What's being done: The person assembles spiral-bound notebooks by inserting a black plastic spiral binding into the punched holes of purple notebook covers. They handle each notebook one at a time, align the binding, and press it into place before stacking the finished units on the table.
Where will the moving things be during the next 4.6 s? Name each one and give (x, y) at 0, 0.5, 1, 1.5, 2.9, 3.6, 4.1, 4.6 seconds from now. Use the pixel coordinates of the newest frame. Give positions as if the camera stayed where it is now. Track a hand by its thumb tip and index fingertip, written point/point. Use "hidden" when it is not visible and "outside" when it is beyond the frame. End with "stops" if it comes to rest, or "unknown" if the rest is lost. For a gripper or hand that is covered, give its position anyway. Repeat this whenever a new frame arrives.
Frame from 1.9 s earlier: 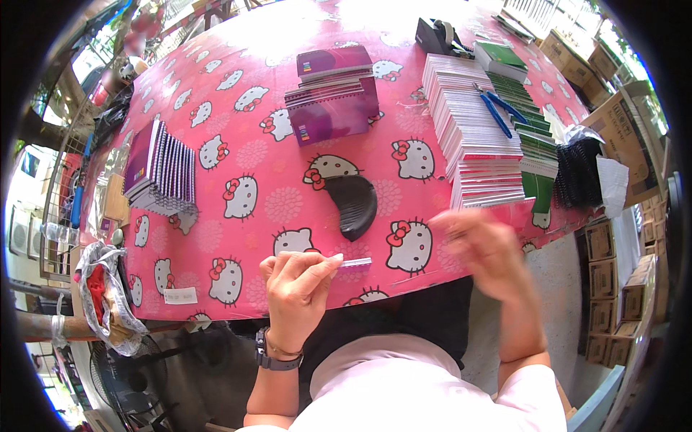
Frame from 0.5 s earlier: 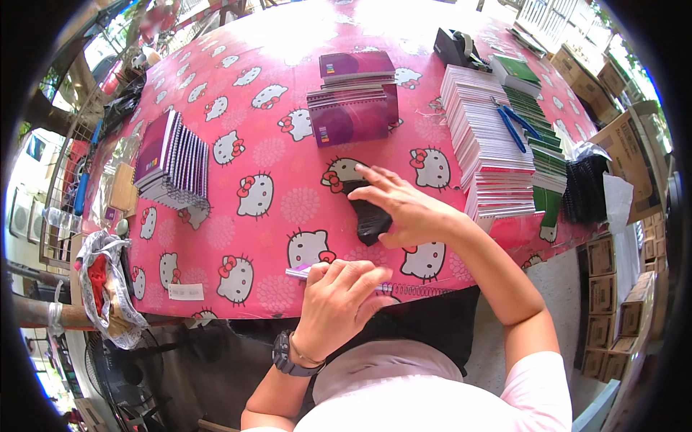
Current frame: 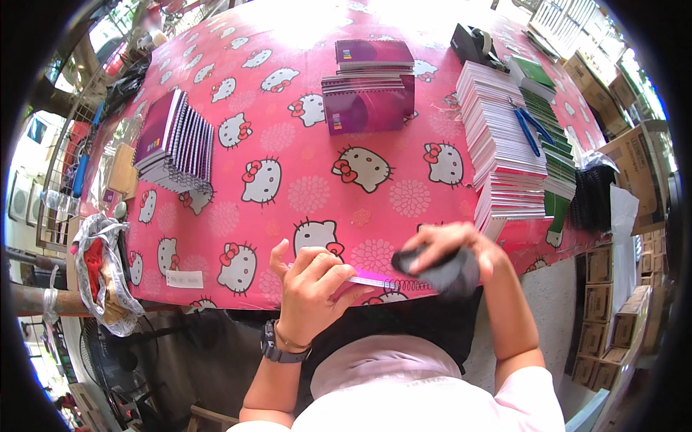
purple notebook: (341, 276) (338, 275) (334, 274) (339, 271) (356, 265) (118, 124) (166, 122) (160, 117)
black curved binding tool: (441, 269) (407, 284) (390, 279) (377, 266) (389, 192) stops
black spiral coil: (411, 285) (373, 285) (369, 283) (407, 285) (377, 261) (112, 100) (179, 120) (176, 113)
left hand: (365, 288)/(351, 277) (369, 286)/(353, 247) (352, 283)/(296, 240) (364, 282)/(330, 259) (359, 260)/(351, 252) (73, 139)/(77, 133) (173, 83)/(164, 74) (370, 96)/(368, 80)
right hand: (454, 290)/(411, 255) (420, 295)/(392, 260) (411, 293)/(380, 261) (391, 275)/(375, 245) (363, 271)/(378, 251) (408, 211)/(415, 175) (385, 232)/(389, 190) (389, 223)/(396, 187)

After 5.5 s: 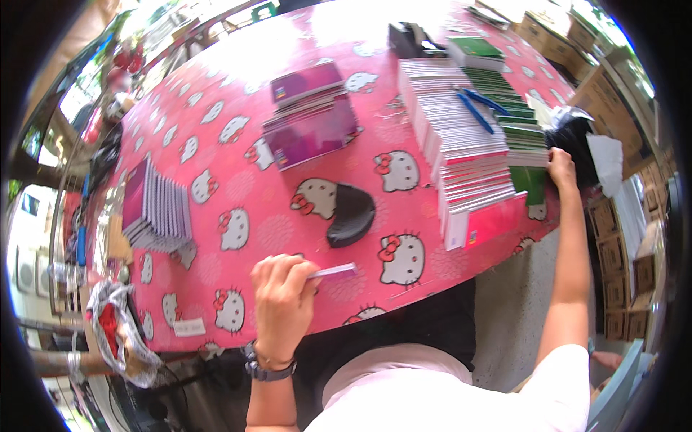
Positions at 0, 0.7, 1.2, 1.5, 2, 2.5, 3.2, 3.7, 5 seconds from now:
purple notebook: (314, 276) (320, 274) (328, 274) (332, 268) (317, 277) (321, 276) (318, 283) (318, 285) (318, 290)
black curved binding tool: (351, 214) (351, 214) (351, 214) (351, 214) (351, 214) (351, 214) (351, 214) (351, 214) (370, 250)
black spiral coil: hidden (447, 248) (395, 261) (395, 256) (390, 260) (385, 264) (397, 266) (386, 275) (400, 288)
left hand: (315, 279)/(313, 271) (334, 276)/(327, 262) (220, 295)/(169, 277) (148, 332)/(122, 341) (199, 312)/(171, 305) (278, 302)/(240, 275) (357, 283)/(355, 274) (358, 282)/(358, 274) (347, 292)/(333, 288)
right hand: (546, 160)/(550, 157) (456, 229)/(446, 206) (368, 270)/(369, 260) (375, 260)/(374, 254) (356, 266)/(359, 259) (368, 265)/(363, 259) (385, 272)/(378, 261) (389, 269)/(378, 268) (378, 268)/(372, 239)

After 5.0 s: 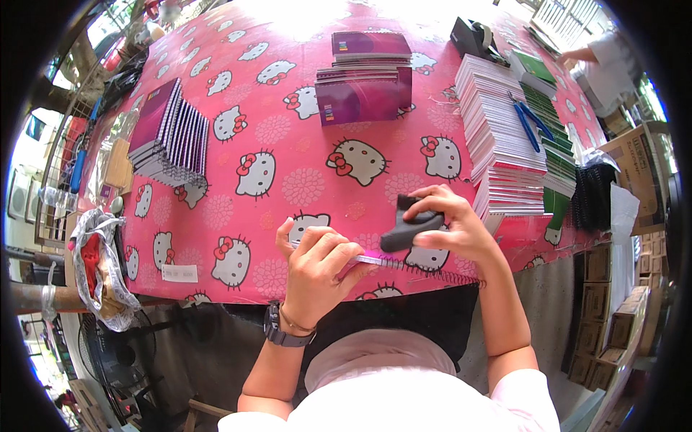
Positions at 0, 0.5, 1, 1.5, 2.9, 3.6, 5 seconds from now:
purple notebook: (344, 255) (345, 249) (338, 250) (322, 244) (352, 264) (340, 274) (139, 106)
purple notebook: (358, 102) (358, 102) (358, 102) (358, 102) (358, 102) (358, 102) (372, 97)
black curved binding tool: (412, 226) (402, 234) (396, 237) (355, 240) (381, 187) stops
black spiral coil: (427, 272) (415, 263) (397, 264) (377, 258) (355, 252) (331, 246) (158, 98)
left hand: (371, 264)/(360, 256) (359, 249)/(311, 198) (348, 254)/(323, 238) (349, 255)/(321, 238) (345, 252)/(339, 239) (334, 237)/(326, 230) (370, 92)/(377, 73)
right hand: (414, 246)/(409, 215) (419, 249)/(397, 226) (397, 249)/(382, 228) (376, 252)/(357, 231) (356, 260)/(356, 232) (339, 268)/(342, 226) (420, 257)/(416, 247)

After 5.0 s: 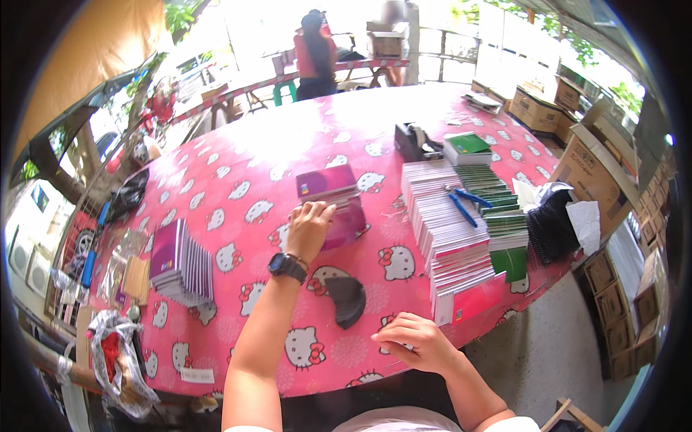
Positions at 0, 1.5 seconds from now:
purple notebook: (333, 228) (329, 343)
left hand: (331, 224)/(333, 208) (332, 347)/(338, 338)
right hand: (384, 344)/(377, 338) (544, 234)/(547, 225)

